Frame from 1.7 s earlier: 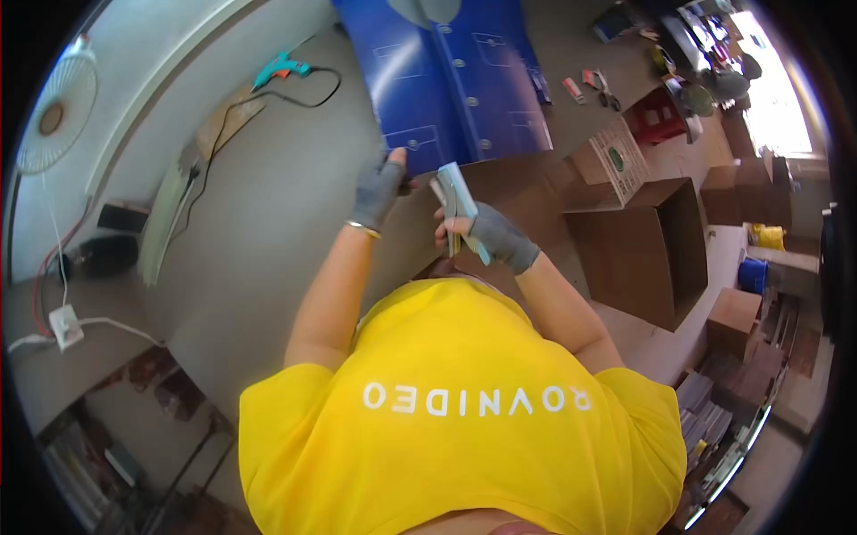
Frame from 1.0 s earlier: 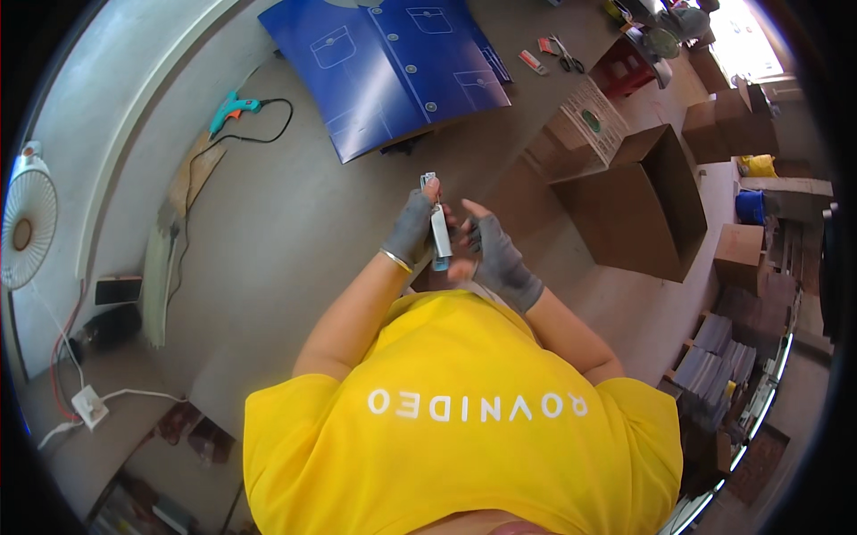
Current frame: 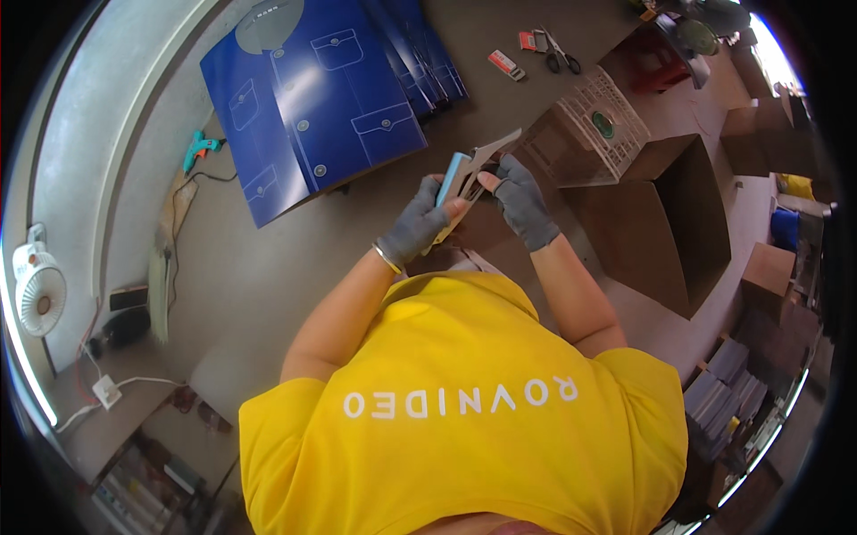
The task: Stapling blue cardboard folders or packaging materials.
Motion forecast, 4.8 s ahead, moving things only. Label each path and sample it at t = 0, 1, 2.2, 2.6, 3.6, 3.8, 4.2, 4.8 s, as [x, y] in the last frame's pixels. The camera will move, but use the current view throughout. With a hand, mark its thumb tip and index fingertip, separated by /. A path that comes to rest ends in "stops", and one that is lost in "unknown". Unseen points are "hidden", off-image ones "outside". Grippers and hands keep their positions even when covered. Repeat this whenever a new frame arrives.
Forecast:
light blue plier stapler: [463, 183] [453, 193] [448, 212] [444, 211] [441, 213] [442, 214] [441, 215] [434, 214]
strip of metal staples: hidden hidden hidden hidden [508, 106] [508, 108] [511, 97] [499, 124]
left hand: [467, 213]/[454, 186] [453, 162]/[458, 179] [469, 190]/[479, 201] [464, 185]/[475, 201] [461, 190]/[466, 201] [461, 191]/[466, 202] [459, 195]/[465, 204] [452, 192]/[459, 205]
right hand: [486, 171]/[482, 151] [442, 242]/[434, 217] [516, 77]/[516, 71] [515, 82]/[514, 76] [507, 108]/[505, 99] [502, 109]/[502, 97] [507, 99]/[513, 85] [496, 128]/[498, 116]

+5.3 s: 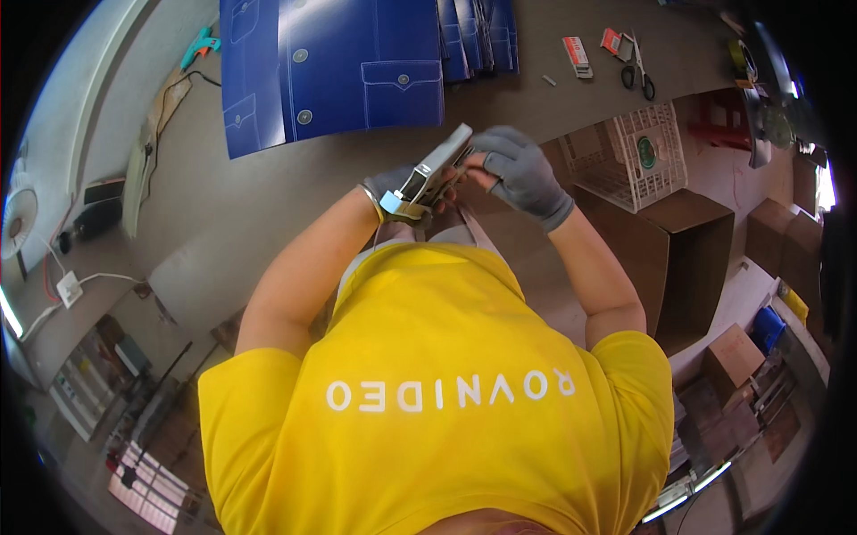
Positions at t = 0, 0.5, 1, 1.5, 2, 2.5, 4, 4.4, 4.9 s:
light blue plier stapler: [430, 173] [429, 185] [429, 193] [430, 190] [488, 184] [501, 172] [436, 221] [478, 198] [472, 146]
blue shirt-print cardboard folder: [324, 56] [324, 56] [324, 56] [324, 56] [324, 56] [324, 56] [324, 56] [330, 18] [333, 37]
left hand: [457, 170]/[462, 183] [456, 181]/[459, 193] [459, 191]/[453, 204] [450, 185]/[454, 201] [471, 168]/[461, 186] [482, 232]/[474, 192] [388, 169]/[404, 154] [423, 81]/[439, 95] [427, 109]/[458, 138]
right hand: [477, 174]/[476, 162] [479, 172]/[473, 160] [481, 176]/[469, 168] [463, 199]/[451, 153] [518, 141]/[495, 136] [541, 116]/[524, 115] [410, 236]/[415, 227] [454, 219]/[464, 196] [445, 161]/[454, 143]

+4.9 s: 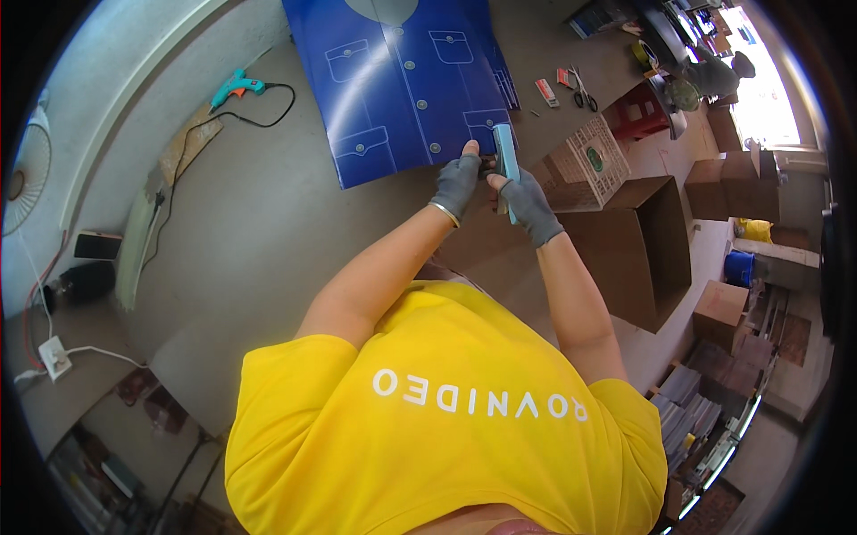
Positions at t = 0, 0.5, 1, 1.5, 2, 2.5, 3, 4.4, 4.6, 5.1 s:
light blue plier stapler: [506, 163] [505, 161] [509, 186] [431, 195] [421, 211] [532, 207] [522, 196] [494, 188] [489, 194] [425, 240]
blue shirt-print cardboard folder: [402, 80] [404, 83] [433, 76] [418, 91] [413, 85] [362, 92] [424, 66] [378, 122] [373, 132] [252, 214]
left hand: [471, 139]/[492, 161] [475, 138]/[490, 162] [383, 141]/[397, 158] [399, 176]/[414, 182] [368, 169]/[372, 177] [383, 166]/[391, 163] [331, 157]/[342, 161] [349, 198]/[349, 183] [345, 209]/[345, 191] [234, 293]/[225, 278]
right hand: [492, 176]/[488, 166] [490, 171]/[489, 169] [493, 193]/[490, 196] [421, 213]/[412, 200] [408, 234]/[397, 221] [521, 225]/[512, 210] [515, 209]/[501, 184] [480, 197]/[483, 197] [475, 209]/[482, 214] [414, 261]/[411, 247]

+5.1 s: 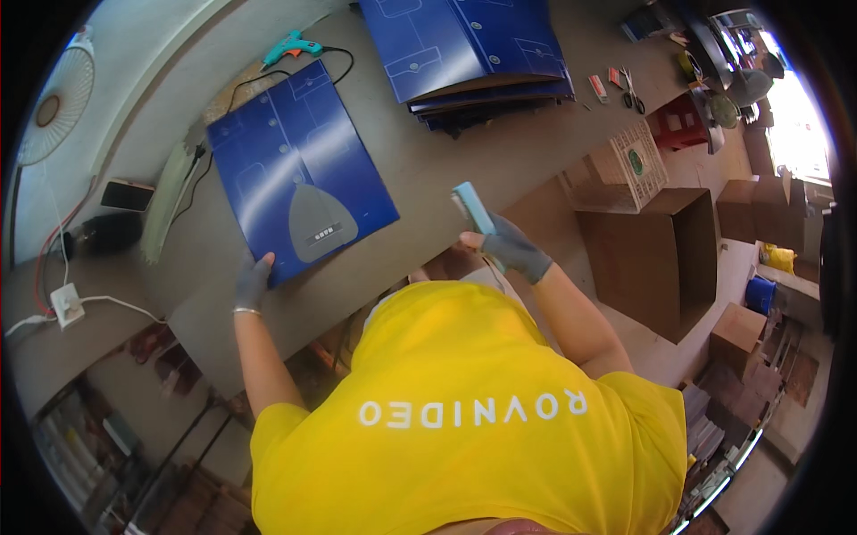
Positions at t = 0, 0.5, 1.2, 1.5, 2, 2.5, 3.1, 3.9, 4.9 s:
light blue plier stapler: [475, 217] [497, 202] [465, 198] [466, 201] [535, 221] [523, 189] [517, 194] [533, 199] [552, 173]
blue shirt-print cardboard folder: [462, 40] [461, 25] [449, 82] [455, 82] [437, 78] [424, 89] [443, 82] [455, 69] [441, 98]
left hand: [270, 252]/[262, 237] [399, 73]/[392, 98] [430, 168]/[438, 170] [410, 158]/[412, 146] [475, 158]/[485, 153] [487, 148]/[504, 163] [488, 154]/[498, 173] [465, 141]/[473, 149] [413, 175]/[412, 164]
right hand: [464, 235]/[460, 223] [486, 216]/[479, 203] [454, 215]/[456, 217] [452, 216]/[455, 208] [520, 229]/[520, 224] [506, 196]/[503, 184] [495, 198]/[496, 204] [525, 218]/[521, 193] [536, 181]/[542, 189]

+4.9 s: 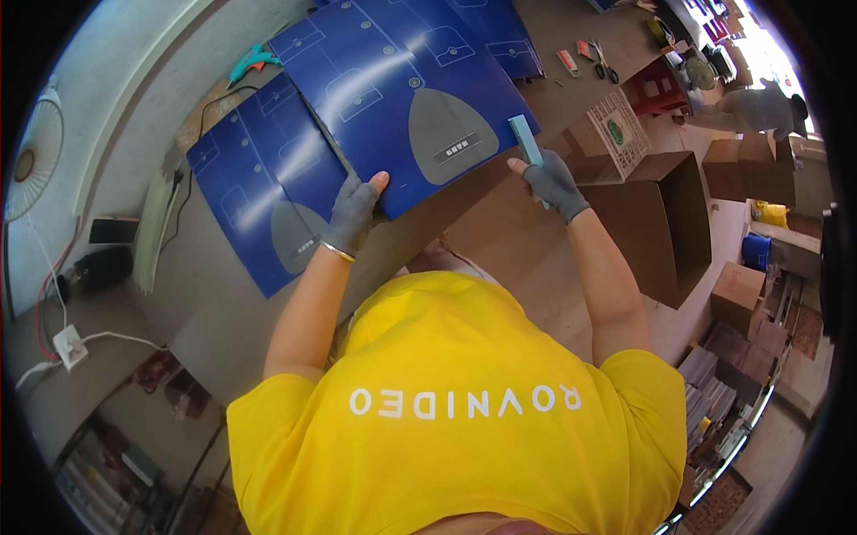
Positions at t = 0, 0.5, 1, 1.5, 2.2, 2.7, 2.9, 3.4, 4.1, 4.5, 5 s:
light blue plier stapler: [528, 151] [481, 191] [533, 126] [527, 134] [442, 171] [437, 156] [444, 185] [532, 151] [512, 158] [541, 185] [500, 162]
blue shirt-print cardboard folder: [404, 91] [283, 178] [272, 179] stops
blue shirt-print cardboard folder: [502, 37] [502, 37] [451, 31] [432, 49] [407, 68] [405, 69] [406, 61] [422, 57] [418, 65] [416, 42] [412, 61]
left hand: [386, 173]/[385, 161] [262, 264]/[254, 252] [382, 98]/[383, 117] [368, 143]/[372, 155] [405, 143]/[410, 153] [407, 143]/[413, 147] [385, 146]/[390, 145] [479, 99]/[486, 103] [479, 122]/[478, 135] [302, 101]/[317, 111] [444, 138]/[449, 139]
right hand: [512, 161]/[520, 169] [467, 210]/[471, 206] [520, 126]/[515, 133] [513, 136]/[508, 138] [428, 183]/[421, 175] [421, 173]/[423, 170] [432, 200]/[429, 186] [519, 149]/[518, 154] [491, 165]/[494, 174] [528, 197]/[520, 191] [494, 182]/[487, 166]

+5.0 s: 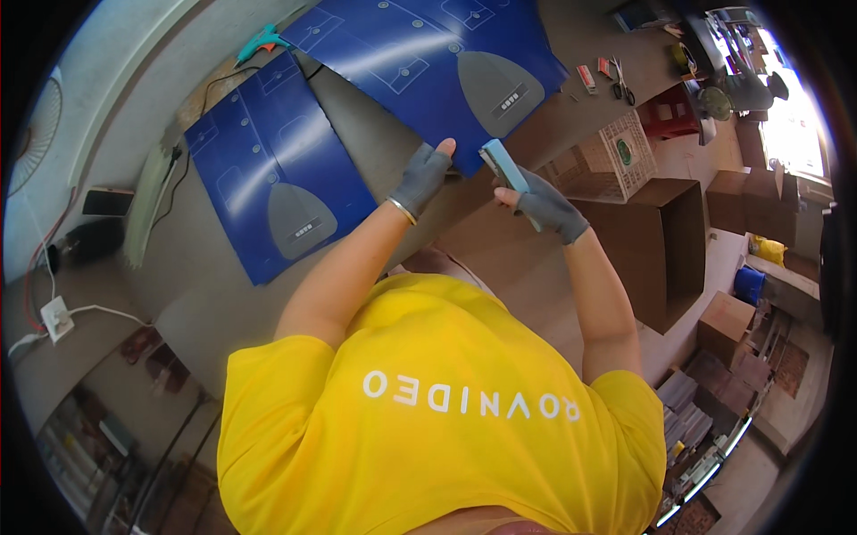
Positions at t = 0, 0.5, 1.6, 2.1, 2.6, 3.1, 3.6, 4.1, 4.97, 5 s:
light blue plier stapler: [506, 174] [483, 182] [475, 199] [507, 179] [444, 213] [438, 197] [526, 189] [532, 202] [506, 200] [499, 209]
blue shirt-print cardboard folder: [431, 62] [427, 69] [328, 135] [271, 168] stops
blue shirt-print cardboard folder: [538, 51] [538, 51] [538, 51] [538, 51] [438, 76] [442, 90] [430, 83] [427, 82] [432, 81] [424, 79]
left hand: [452, 142]/[457, 142] [437, 149]/[451, 156] [295, 232]/[284, 202] [392, 64]/[374, 84] [401, 151]/[403, 162] [406, 170]/[416, 169] [376, 151]/[382, 144] [480, 152]/[485, 152] [466, 153]/[469, 164] [456, 153]/[459, 160]
right hand: [498, 193]/[492, 175] [473, 200]/[474, 194] [462, 216]/[467, 213] [490, 184]/[492, 188] [430, 227]/[425, 217] [422, 213]/[424, 205] [509, 193]/[508, 191] [520, 201]/[517, 208] [492, 207]/[491, 209] [490, 219]/[488, 219]

